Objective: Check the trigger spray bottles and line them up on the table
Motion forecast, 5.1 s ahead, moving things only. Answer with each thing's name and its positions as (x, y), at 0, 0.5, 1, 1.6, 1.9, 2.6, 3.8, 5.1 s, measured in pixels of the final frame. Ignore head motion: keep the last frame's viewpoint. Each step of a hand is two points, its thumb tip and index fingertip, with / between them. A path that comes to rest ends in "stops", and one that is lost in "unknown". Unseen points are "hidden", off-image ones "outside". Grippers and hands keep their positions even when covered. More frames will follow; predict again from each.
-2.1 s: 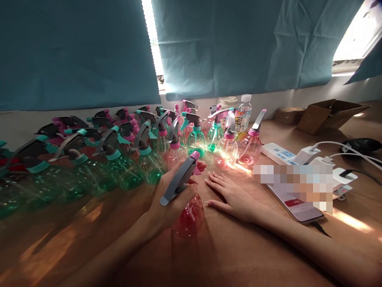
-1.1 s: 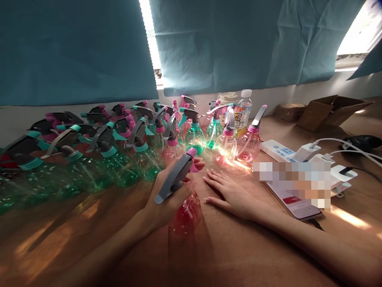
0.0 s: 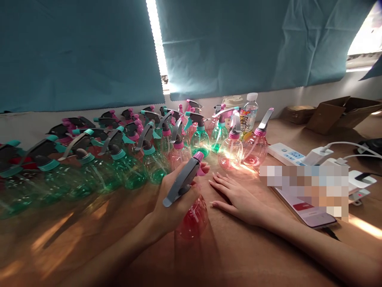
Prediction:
left hand: (201, 185)/(210, 166) (197, 185)/(203, 179) (198, 181)/(207, 169) (199, 180)/(207, 163) (201, 178)/(206, 165) (201, 178)/(206, 167) (199, 188)/(210, 168) (198, 187)/(203, 173)

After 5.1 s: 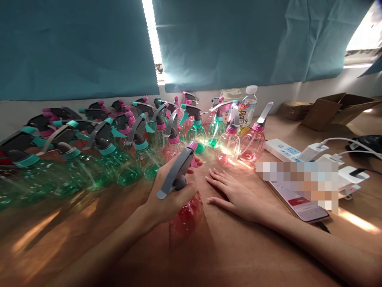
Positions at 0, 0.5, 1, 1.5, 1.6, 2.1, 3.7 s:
left hand: (193, 184)/(199, 169) (192, 183)/(202, 157) (192, 182)/(200, 159) (193, 181)/(201, 158) (192, 181)/(201, 158) (195, 182)/(200, 158) (194, 184)/(202, 166)

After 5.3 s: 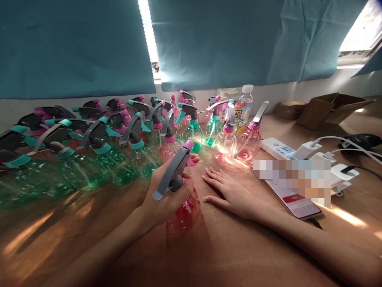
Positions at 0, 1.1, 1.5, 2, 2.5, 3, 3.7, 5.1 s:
pink spray bottle with grey trigger head: (181, 192) (182, 192) (181, 195) (181, 196) (188, 204) (198, 207) (213, 180) (199, 144)
left hand: (191, 182)/(198, 160) (190, 183)/(198, 160) (191, 183)/(191, 174) (192, 179)/(197, 162) (204, 185)/(204, 166) (218, 195)/(213, 162) (207, 196)/(196, 160) (198, 202)/(205, 193)
right hand: (205, 201)/(202, 178) (205, 200)/(203, 177) (205, 201)/(202, 178) (202, 219)/(194, 187) (184, 251)/(183, 190) (189, 234)/(189, 200) (209, 211)/(208, 176) (193, 157)/(202, 139)

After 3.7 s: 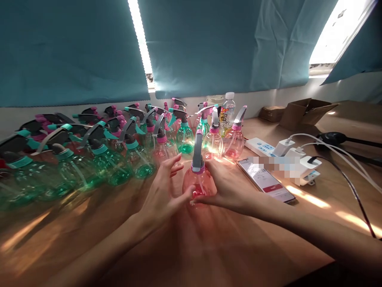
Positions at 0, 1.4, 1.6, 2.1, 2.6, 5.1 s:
pink spray bottle with grey trigger head: (199, 174) (189, 144) stops
left hand: (193, 187)/(184, 156) (189, 197)/(195, 189) (189, 196)/(196, 188) (200, 182)/(205, 177) (205, 175)/(209, 171) unknown
right hand: (195, 201)/(195, 170) (184, 157)/(192, 141) (193, 152)/(197, 139) (212, 140)/(220, 131) (209, 144)/(218, 137) (195, 210)/(188, 184)

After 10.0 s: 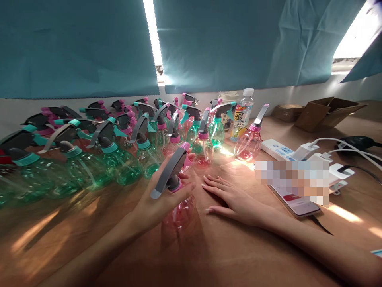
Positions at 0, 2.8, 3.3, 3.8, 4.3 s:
left hand: (194, 180)/(196, 163) (183, 185)/(190, 171) unknown

